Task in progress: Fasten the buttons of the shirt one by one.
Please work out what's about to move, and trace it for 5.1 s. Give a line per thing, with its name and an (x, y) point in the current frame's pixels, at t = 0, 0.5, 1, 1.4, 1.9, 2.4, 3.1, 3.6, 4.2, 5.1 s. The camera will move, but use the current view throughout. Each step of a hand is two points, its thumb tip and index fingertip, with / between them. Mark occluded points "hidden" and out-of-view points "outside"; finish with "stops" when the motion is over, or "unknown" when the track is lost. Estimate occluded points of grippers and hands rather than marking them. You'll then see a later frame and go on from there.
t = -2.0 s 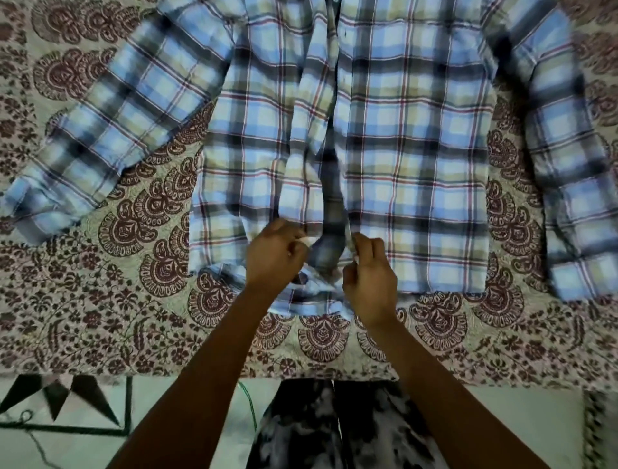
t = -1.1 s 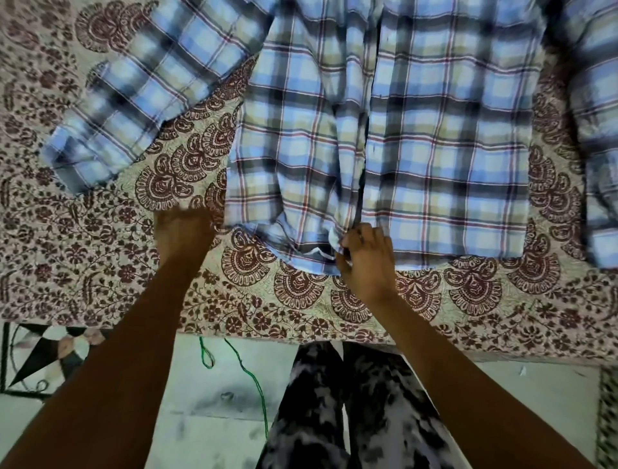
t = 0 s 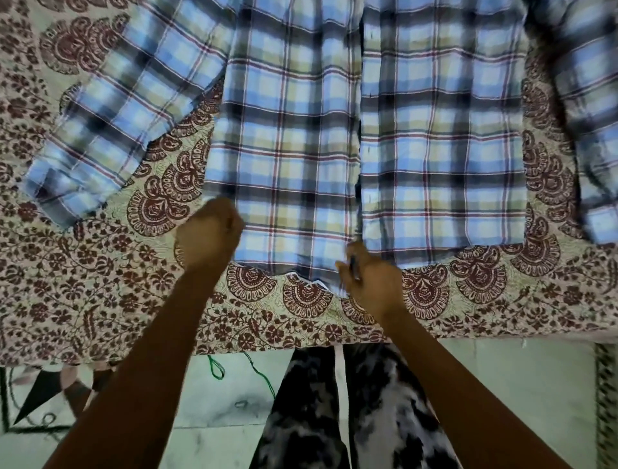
blue plaid long-sleeved shirt: (367, 77) (377, 91) (375, 99) (374, 104) (376, 107) (377, 116) (376, 115) (377, 116) (376, 114) (377, 110)
left hand: (237, 214)/(235, 219) (344, 237)/(340, 229) (325, 236)/(331, 222) (345, 222)/(344, 213) (346, 221)/(347, 215) (357, 216)/(358, 218) (356, 214)/(360, 215) (365, 212)/(371, 212) (359, 218)/(363, 212) (360, 211)/(357, 208)
right hand: (339, 262)/(347, 253) (390, 242)/(386, 226) (381, 235)/(379, 222) (381, 225)/(378, 206) (398, 228)/(398, 235) (387, 228)/(390, 223) (380, 211)/(382, 215) (373, 221)/(376, 220) (372, 225)/(377, 221) (372, 222)/(368, 219)

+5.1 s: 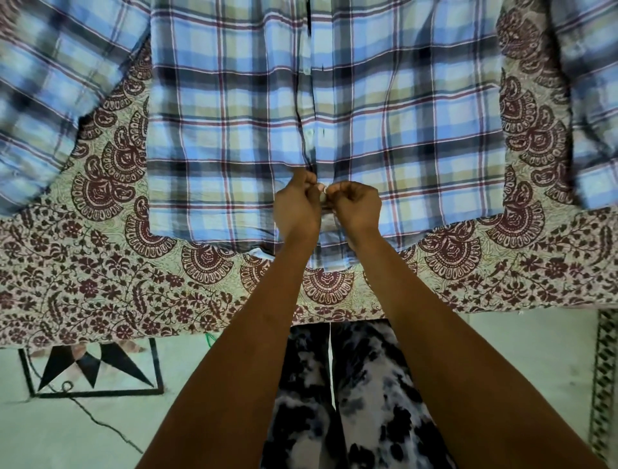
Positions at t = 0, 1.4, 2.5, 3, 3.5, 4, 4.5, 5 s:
blue plaid long-sleeved shirt: (323, 63) (319, 51) (328, 48) (323, 49) (321, 54) (319, 53) (322, 53) (326, 54)
left hand: (315, 184)/(313, 181) (304, 132)/(310, 133) (324, 129)/(329, 131) (326, 127)/(326, 128) (319, 126)/(321, 125) (310, 120)/(311, 131) (293, 68)/(304, 59) (313, 65)/(315, 66)
right hand: (330, 196)/(323, 193) (312, 148)/(333, 132) (341, 135)/(333, 133) (327, 134)/(324, 130) (335, 137)/(324, 136) (324, 134)/(317, 129) (317, 100)/(330, 69) (332, 78)/(333, 67)

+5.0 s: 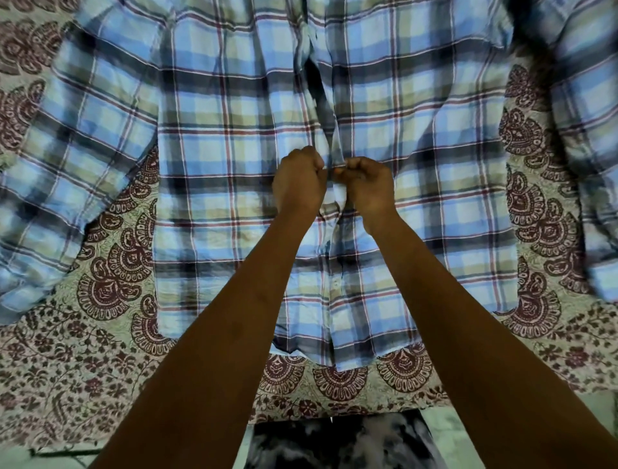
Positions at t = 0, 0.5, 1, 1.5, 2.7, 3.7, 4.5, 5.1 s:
left hand: (318, 166)/(320, 165) (324, 166)/(330, 174) (324, 170)/(327, 169) (331, 168)/(331, 170) (295, 101)/(307, 97) (319, 89)/(322, 90) (320, 103)/(329, 97) (322, 99)/(328, 97)
right hand: (337, 177)/(339, 173) (336, 176)/(339, 171) (341, 169)/(336, 173) (334, 173)/(333, 173) (333, 106)/(340, 93) (337, 111)/(329, 104) (339, 101)/(325, 106) (334, 106)/(335, 103)

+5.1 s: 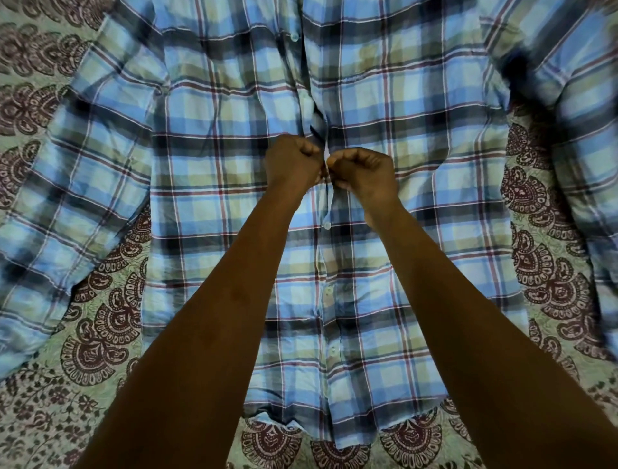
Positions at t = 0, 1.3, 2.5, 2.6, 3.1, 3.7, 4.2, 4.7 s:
left hand: (317, 159)/(324, 157) (312, 150)/(307, 144) (308, 91)/(317, 90) (310, 91)/(317, 92) (312, 93)/(318, 93) (306, 88)/(305, 89) (309, 80)/(303, 83) (285, 30)/(296, 20)
right hand: (330, 166)/(330, 164) (329, 159)/(324, 159) (324, 105)/(321, 97) (327, 102)/(321, 98) (325, 108)/(320, 104) (316, 96)/(319, 96) (318, 98)/(315, 102) (300, 40)/(318, 20)

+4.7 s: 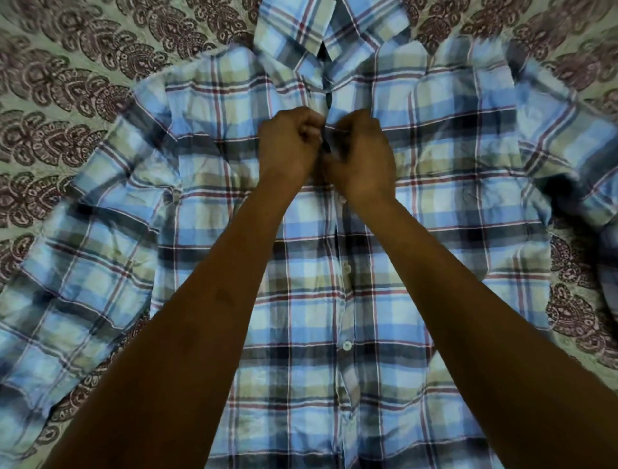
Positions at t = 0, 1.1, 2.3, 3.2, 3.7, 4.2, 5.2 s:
blue plaid long-sleeved shirt: (346, 314) (348, 304) (348, 306) (346, 305) (346, 301) (348, 297) (347, 291)
left hand: (308, 135)/(320, 123) (329, 130)/(335, 128) (325, 140)/(330, 131) (326, 132)/(325, 128) (304, 89)/(311, 87) (306, 69)/(306, 65) (326, 59)/(329, 57)
right hand: (325, 146)/(344, 125) (347, 142)/(343, 136) (340, 142)/(341, 132) (342, 130)/(337, 137) (316, 93)/(343, 70) (343, 57)/(347, 51) (329, 74)/(339, 78)

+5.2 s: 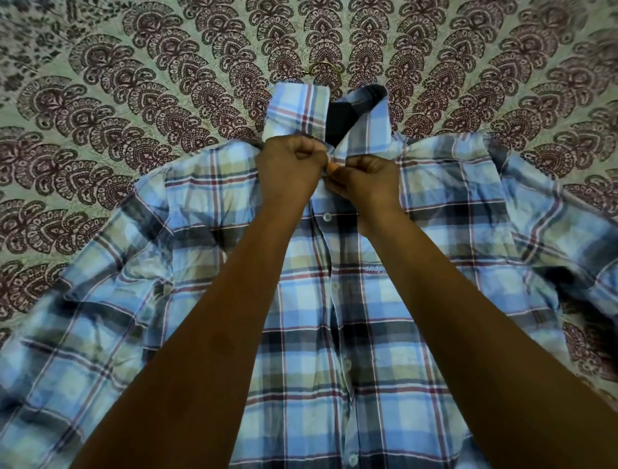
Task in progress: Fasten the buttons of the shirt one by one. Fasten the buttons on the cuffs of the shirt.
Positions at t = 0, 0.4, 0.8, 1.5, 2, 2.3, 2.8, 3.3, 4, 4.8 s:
blue plaid long-sleeved shirt: (351, 392) (349, 393) (349, 393) (348, 393) (348, 393) (348, 394) (350, 392) (350, 394) (352, 456) (352, 456)
left hand: (321, 155)/(324, 152) (326, 165)/(328, 161) (331, 158)/(334, 159) (326, 182)/(324, 163) (319, 173)/(321, 163) (314, 165)/(319, 159) (314, 171)/(316, 170) (316, 163)/(312, 165) outside/(380, 432) outside
right hand: (324, 166)/(333, 171) (332, 176)/(329, 176) (344, 169)/(337, 168) (329, 173)/(333, 177) (327, 181)/(324, 178) (327, 180)/(327, 185) (332, 167)/(327, 172) (337, 163)/(337, 170) outside outside

